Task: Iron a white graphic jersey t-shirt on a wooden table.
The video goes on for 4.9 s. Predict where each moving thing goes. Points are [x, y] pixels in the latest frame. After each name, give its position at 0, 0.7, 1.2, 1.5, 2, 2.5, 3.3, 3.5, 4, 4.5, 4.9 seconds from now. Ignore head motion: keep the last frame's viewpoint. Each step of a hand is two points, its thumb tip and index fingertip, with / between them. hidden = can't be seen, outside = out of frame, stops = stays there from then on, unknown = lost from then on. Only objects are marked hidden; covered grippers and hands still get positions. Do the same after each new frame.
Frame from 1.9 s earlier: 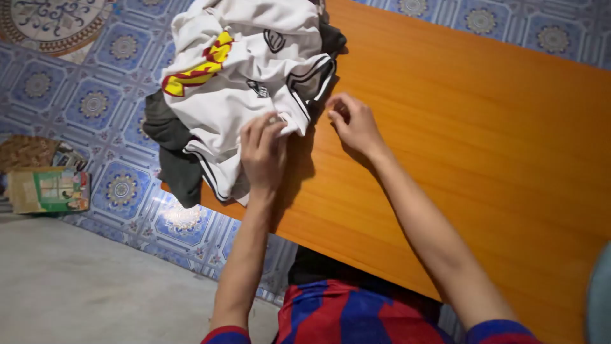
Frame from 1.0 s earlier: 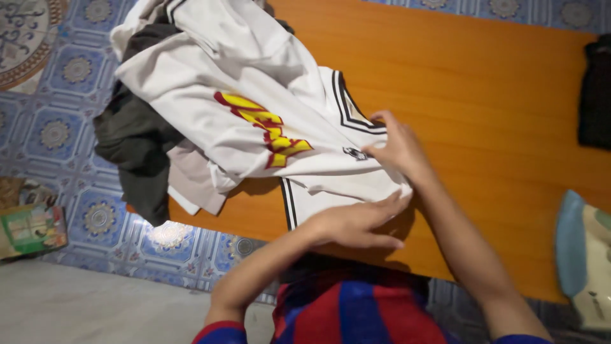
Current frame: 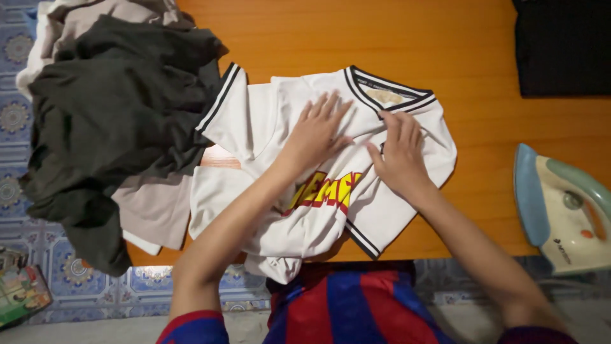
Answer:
white graphic jersey t-shirt: [320, 172] [359, 189] [357, 198] [350, 188] [343, 145] [347, 146] [357, 153] [355, 143] [355, 139] stops
left hand: [354, 140]/[352, 100] [355, 191]/[332, 155] [350, 181]/[354, 157] [354, 155]/[351, 114] [334, 76]/[333, 38] [365, 172]/[364, 121] [285, 105]/[252, 67] [256, 105]/[244, 75] [258, 178]/[252, 140] [238, 150]/[229, 125] [251, 143]/[232, 112]
right hand: [368, 146]/[382, 112] [442, 129]/[419, 132] [395, 161]/[392, 134] [385, 139]/[385, 106] [374, 68]/[370, 30] [346, 160]/[352, 111] [382, 120]/[388, 89] [383, 105]/[388, 69] [382, 103]/[380, 66] [258, 140]/[240, 123] [274, 117]/[261, 92]

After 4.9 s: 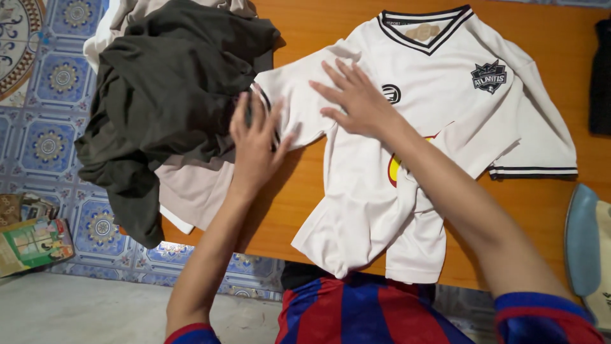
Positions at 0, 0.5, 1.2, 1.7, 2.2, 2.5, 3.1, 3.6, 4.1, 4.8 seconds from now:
white graphic jersey t-shirt: [401, 143] [387, 148] [389, 145] [384, 141] [382, 153] [385, 159] [386, 145] [404, 141] [392, 136] [402, 139]
left hand: [295, 135]/[282, 102] [322, 137]/[307, 98] [415, 152]/[423, 118] [384, 155]/[405, 125] [374, 58]/[369, 27] [385, 115]/[396, 80] [376, 52]/[383, 22] [386, 147]/[398, 105] [394, 226]/[418, 200] [364, 219]/[383, 186]
right hand: [320, 113]/[311, 86] [348, 111]/[346, 88] [514, 98]/[522, 79] [553, 84]/[539, 67] [460, 74]/[460, 48] [465, 111]/[467, 86] [459, 66]/[470, 30] [453, 175]/[470, 116] [395, 236]/[399, 207] [440, 222]/[434, 209]

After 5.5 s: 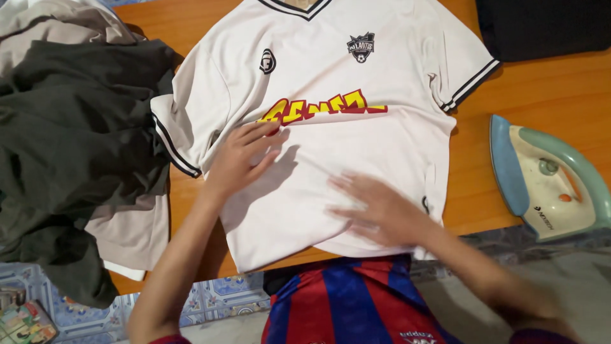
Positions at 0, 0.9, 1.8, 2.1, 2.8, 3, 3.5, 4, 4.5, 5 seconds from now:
white graphic jersey t-shirt: [325, 129] [323, 135] [315, 139] [321, 132] [316, 134] [306, 130] [310, 130] [314, 136] [319, 131] [314, 129]
left hand: [279, 154]/[285, 141] [266, 129]/[257, 89] [262, 85]/[257, 62] [268, 72]/[262, 40] [248, 82]/[252, 63] [242, 82]/[248, 64] [269, 120]/[263, 85] [291, 210]/[299, 177] [258, 216]/[254, 183] [251, 213]/[248, 183]
right hand: [345, 230]/[328, 213] [371, 253]/[354, 249] [364, 84]/[360, 61] [364, 52]/[357, 26] [451, 27]/[429, 34] [445, 39]/[445, 16] [371, 95]/[369, 66] [363, 175]/[349, 152] [395, 189]/[397, 143] [441, 204]/[460, 181]

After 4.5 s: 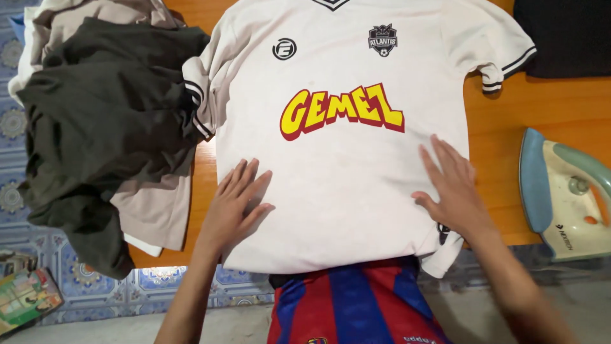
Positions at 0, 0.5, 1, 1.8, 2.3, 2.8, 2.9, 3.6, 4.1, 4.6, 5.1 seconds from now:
left hand: [272, 206]/[272, 174] [266, 203]/[266, 173] [263, 204]/[264, 175] [244, 213]/[227, 210] [214, 277]/[215, 262] [314, 114]/[310, 93] [324, 102]/[316, 76] [248, 62]/[230, 47] [232, 63]/[219, 39] [215, 56]/[207, 30] [283, 94]/[273, 66]
right hand: [412, 194]/[419, 148] [457, 214]/[479, 192] [483, 207]/[484, 213] [383, 172]/[381, 147] [381, 173]/[380, 143] [351, 109]/[344, 86] [349, 94]/[344, 71] [384, 53]/[390, 26] [409, 46]/[413, 21] [407, 47]/[410, 21] [369, 86]/[369, 60]

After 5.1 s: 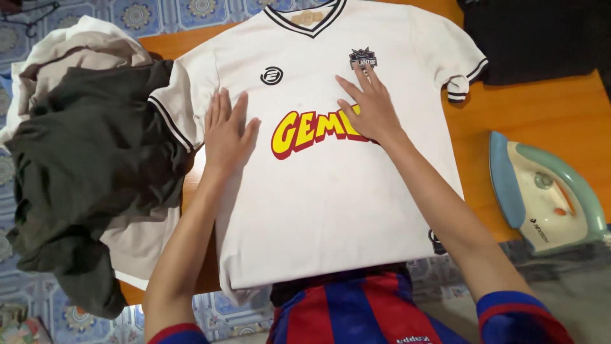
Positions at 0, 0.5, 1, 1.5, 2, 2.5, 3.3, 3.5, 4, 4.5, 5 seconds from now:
blue and cream clothes iron: [542, 191] [542, 191] [558, 186] [510, 166] [407, 152] [398, 94] [404, 115] [410, 154] [384, 208] [404, 125] [413, 188]
left hand: [256, 118]/[245, 92] [261, 122]/[244, 94] [259, 123]/[247, 95] [256, 121]/[243, 94] [250, 123]/[234, 95] stops
right hand: [339, 101]/[336, 76] [396, 138]/[399, 105] [537, 175]/[567, 140] [504, 161]/[514, 122] [403, 141]/[394, 116] [403, 70]/[404, 36] [407, 93]/[400, 65] [414, 147]/[406, 120] [383, 222]/[368, 207] [398, 110]/[401, 89] [418, 196]/[407, 169]

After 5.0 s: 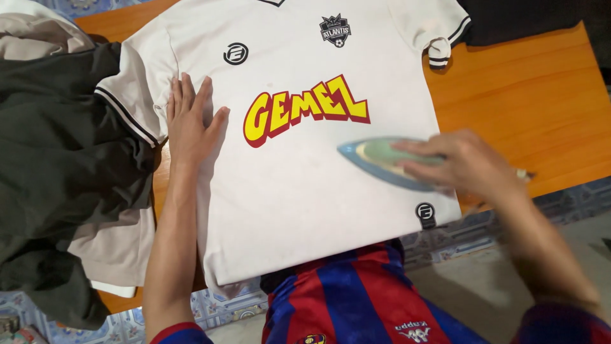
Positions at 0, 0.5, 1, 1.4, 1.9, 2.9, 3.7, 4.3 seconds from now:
blue and cream clothes iron: [401, 162] [389, 203] [392, 93] [392, 83] [387, 174] [354, 97] [339, 189] [344, 160]
left hand: [224, 108]/[208, 77] [223, 108]/[207, 76] [226, 108]/[211, 78] [227, 107]/[211, 78] [227, 109]/[208, 79] [225, 111]/[210, 81] [211, 109]/[202, 81] [219, 108]/[214, 88]
right hand: [407, 172]/[395, 144] [397, 223]/[375, 211] [379, 76]/[386, 52] [379, 66]/[384, 42] [389, 193]/[382, 172] [347, 88]/[344, 66] [338, 200]/[316, 186] [345, 177]/[331, 162]

